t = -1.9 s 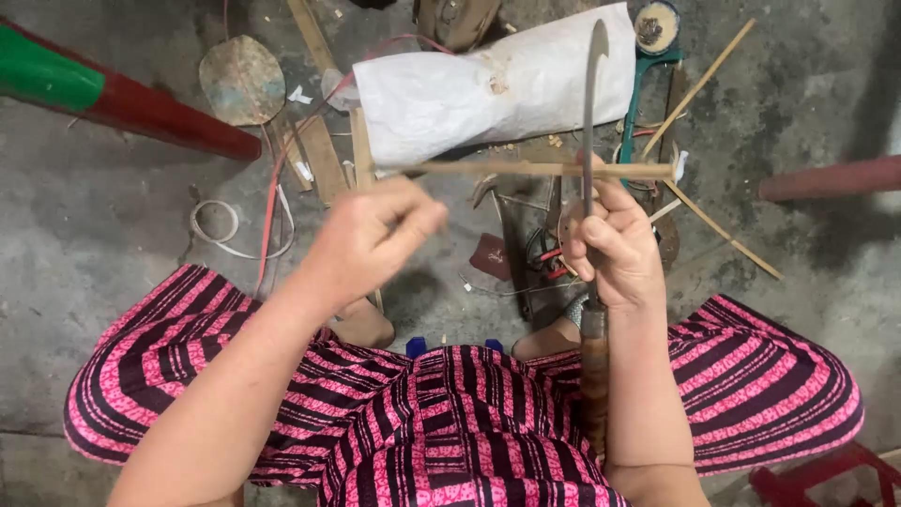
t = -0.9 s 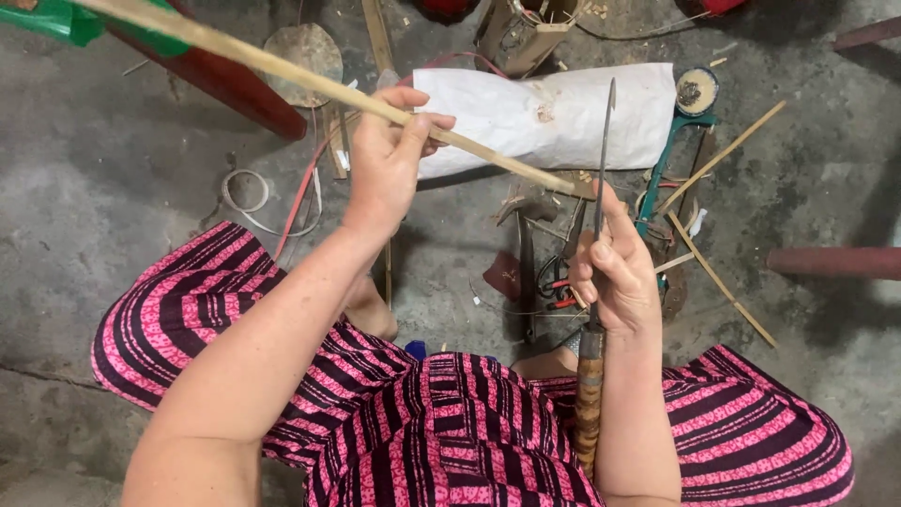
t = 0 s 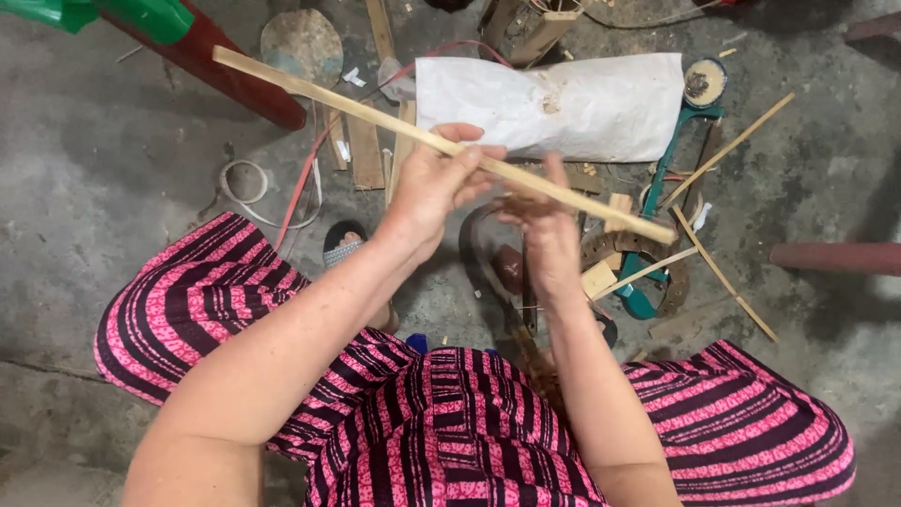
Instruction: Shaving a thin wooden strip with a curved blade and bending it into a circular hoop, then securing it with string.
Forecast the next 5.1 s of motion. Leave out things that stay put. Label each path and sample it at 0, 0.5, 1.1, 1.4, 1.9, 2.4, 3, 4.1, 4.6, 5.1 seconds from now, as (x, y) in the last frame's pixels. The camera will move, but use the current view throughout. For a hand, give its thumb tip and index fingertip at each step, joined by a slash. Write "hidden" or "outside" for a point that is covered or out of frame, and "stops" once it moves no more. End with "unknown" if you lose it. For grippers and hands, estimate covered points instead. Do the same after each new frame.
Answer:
thin bamboo strip: (443, 145) (482, 194) (520, 174) (513, 168) (558, 207) (510, 165) (450, 122) (496, 191) (516, 184) (516, 187)
curved knife with wooden handle: (501, 303) (501, 303) (501, 303) (501, 303) (501, 303) (501, 312) (547, 278) (596, 268) (550, 274) (542, 275)
left hand: (474, 147)/(472, 128) (515, 199)/(521, 188) (481, 152)/(479, 109) (465, 141)/(474, 110) (499, 195)/(489, 225) (486, 182)/(476, 181) (428, 135)/(434, 142) (478, 196)/(488, 207) (483, 197)/(482, 202) (479, 196)/(482, 211)
right hand: (549, 217)/(551, 156) (550, 212)/(562, 179) (610, 201)/(600, 187) (602, 207)/(604, 188) (587, 206)/(590, 190) (474, 292)/(486, 253) (521, 235)/(537, 203) (565, 240)/(586, 186) (512, 263)/(529, 194) (512, 265)/(529, 197)

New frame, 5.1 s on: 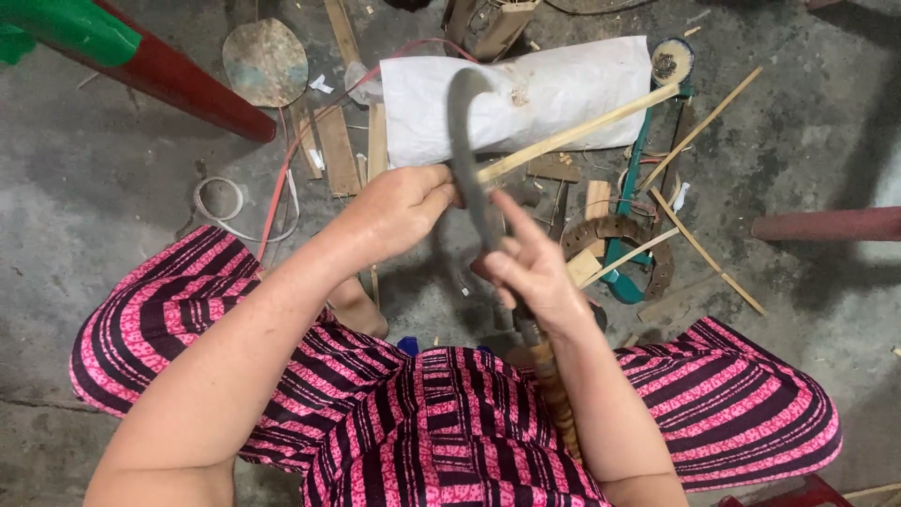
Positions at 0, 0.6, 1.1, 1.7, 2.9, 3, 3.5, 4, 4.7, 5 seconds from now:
thin bamboo strip: (484, 176) (482, 179) (488, 175) (464, 189) (469, 187) (493, 184) (468, 187) (472, 190) (467, 195) (489, 191)
curved knife with wooden handle: (503, 261) (500, 261) (505, 262) (515, 257) (537, 253) (505, 262) (526, 255) (528, 254) (552, 251) (498, 263)
left hand: (446, 187)/(453, 202) (446, 188)/(457, 205) (448, 186)/(459, 210) (448, 191)/(459, 209) (442, 193)/(456, 215) (451, 191)/(461, 216) (447, 192)/(458, 212) (447, 197)/(459, 215) (447, 198)/(458, 218) (449, 207)/(447, 217)
right hand: (486, 255)/(501, 186) (480, 262)/(498, 186) (488, 259)/(502, 187) (498, 248)/(522, 177) (524, 238)/(546, 176) (485, 259)/(509, 181) (513, 242)/(537, 171) (512, 245)/(538, 176) (541, 232)/(561, 171) (483, 266)/(505, 193)

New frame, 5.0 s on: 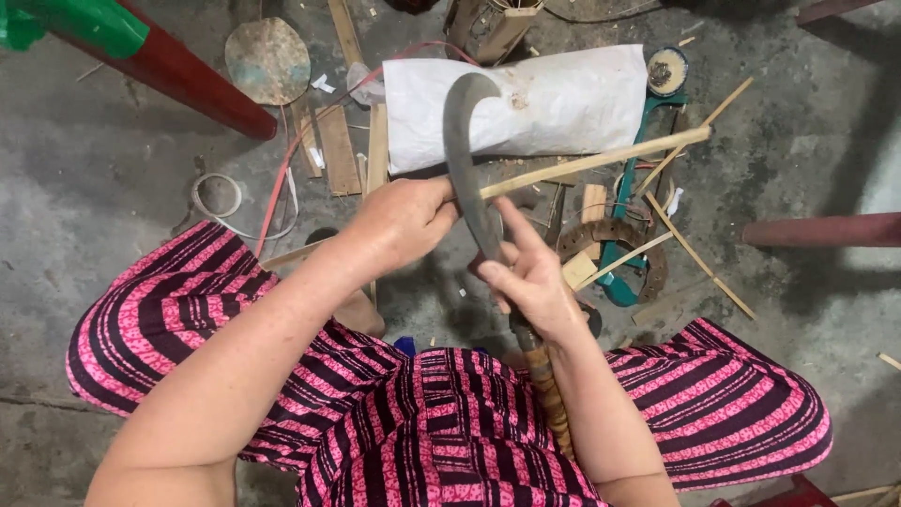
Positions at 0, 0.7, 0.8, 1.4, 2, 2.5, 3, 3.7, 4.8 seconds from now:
thin bamboo strip: (490, 192) (487, 187) (470, 199) (451, 190) (326, 132) (410, 140) (429, 124) (527, 156) (541, 162)
curved knife with wooden handle: (497, 263) (499, 264) (514, 261) (574, 251) (551, 255) (532, 264) (598, 248) (495, 268) (536, 262)
left hand: (450, 207)/(447, 217) (454, 201)/(458, 218) (458, 205)/(463, 218) (437, 194)/(440, 196) (398, 159)/(416, 152) (508, 217)/(507, 199) (415, 160)/(428, 150) (465, 208)/(463, 214) (443, 200)/(447, 220)
right hand: (482, 266)/(505, 194) (484, 265)/(503, 195) (503, 248)/(523, 183) (567, 233)/(573, 167) (544, 223)/(533, 196) (538, 225)/(511, 208) (603, 234)/(579, 187) (478, 265)/(490, 204) (527, 242)/(537, 177)

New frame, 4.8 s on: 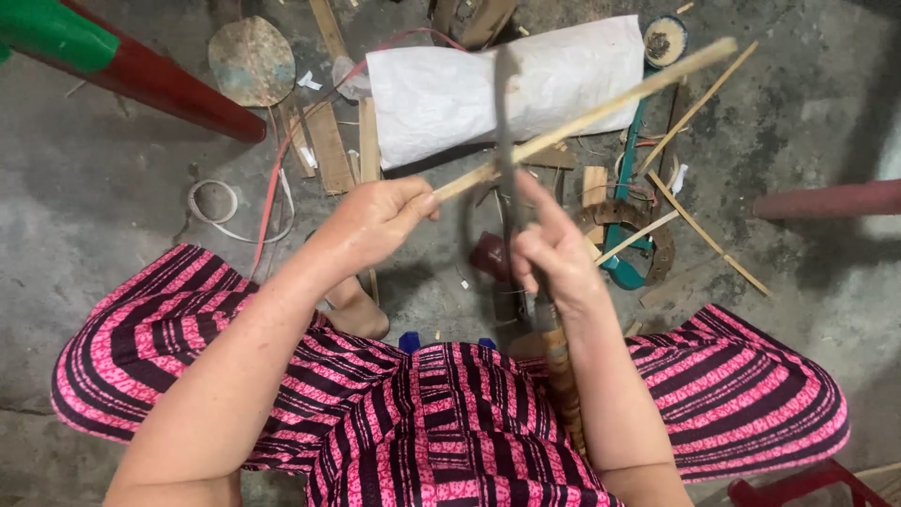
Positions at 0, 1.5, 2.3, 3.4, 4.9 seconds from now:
thin bamboo strip: (524, 151) (490, 180) (509, 170) (507, 158) (470, 177)
curved knife with wooden handle: (527, 253) (531, 249) (504, 254) (484, 260) (542, 246)
left hand: (425, 197)/(432, 216) (439, 208)/(445, 210) (444, 206)/(449, 205) (440, 197)/(427, 208) (433, 199)/(434, 198)
right hand: (515, 233)/(523, 166) (516, 228)/(540, 166) (487, 246)/(501, 179) (469, 258)/(481, 190) (524, 223)/(541, 158)

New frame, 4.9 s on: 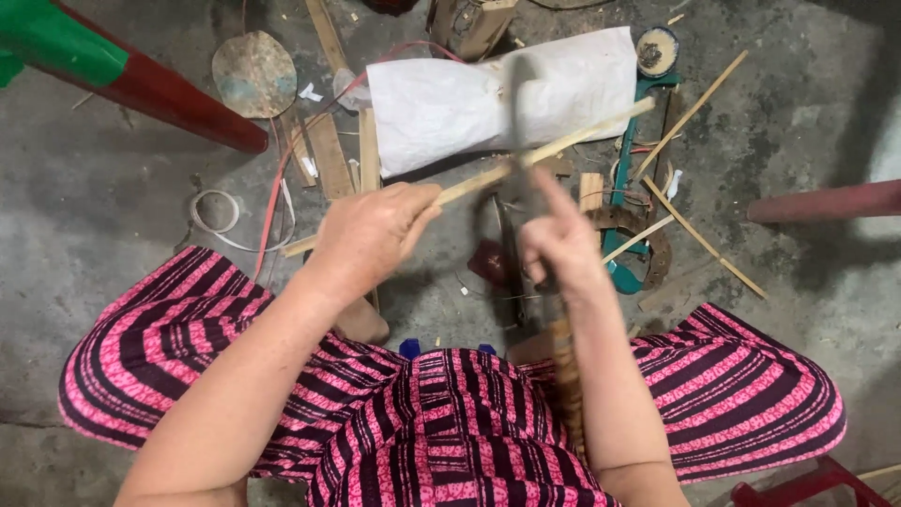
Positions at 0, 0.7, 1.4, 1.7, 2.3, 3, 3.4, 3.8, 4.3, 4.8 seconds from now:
thin bamboo strip: (472, 183) (534, 194) (524, 167) (495, 182) (515, 177) (464, 200) (467, 202) (535, 193) (458, 204) (447, 199)
curved knife with wooden handle: (542, 251) (534, 252) (502, 258) (552, 248) (501, 259) (520, 258) (519, 258) (497, 264) (573, 248) (548, 252)
left hand: (435, 204)/(436, 203) (443, 222)/(445, 239) (436, 202)/(444, 229) (432, 212)/(442, 229) (440, 217)/(450, 216) (434, 219)/(444, 238) (432, 224)/(444, 238) (456, 220)/(454, 211) (406, 216)/(421, 220) (436, 206)/(447, 193)
right hand: (525, 228)/(541, 164) (525, 233)/(527, 174) (490, 252)/(508, 178) (538, 227)/(559, 163) (487, 258)/(502, 187) (509, 233)/(525, 170) (508, 241)/(524, 173) (483, 259)/(491, 188) (561, 231)/(591, 160) (532, 229)/(564, 161)

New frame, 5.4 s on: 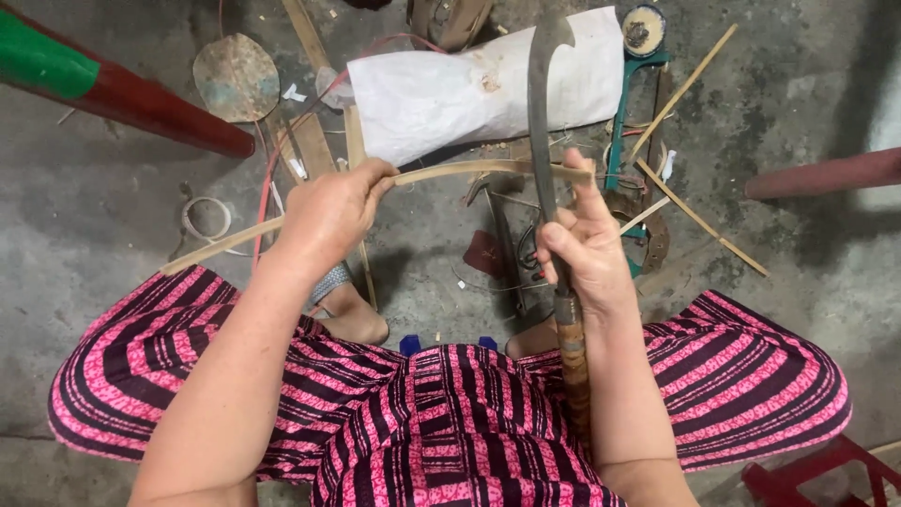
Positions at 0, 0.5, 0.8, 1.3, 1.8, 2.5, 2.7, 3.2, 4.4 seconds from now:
thin bamboo strip: (387, 183) (433, 196) (340, 202) (395, 160) (517, 146) (495, 166) (485, 166) (472, 162) (481, 161)
curved knife with wooden handle: (553, 232) (493, 251) (560, 236) (542, 230) (522, 239) (471, 262) (502, 245) (471, 260) (467, 262)
left hand: (384, 181)/(389, 178) (412, 203)/(434, 202) (345, 200)/(365, 195) (382, 185)/(384, 132) (432, 220)/(452, 200) (417, 212)/(425, 216) (419, 205)/(433, 200) (415, 195)/(421, 203) (412, 209)/(421, 223)
right hand: (545, 227)/(576, 150) (475, 245)/(495, 168) (549, 197)/(577, 143) (528, 212)/(552, 146) (511, 224)/(524, 157) (453, 258)/(468, 186) (489, 231)/(508, 167) (452, 257)/(468, 182) (445, 258)/(474, 178)

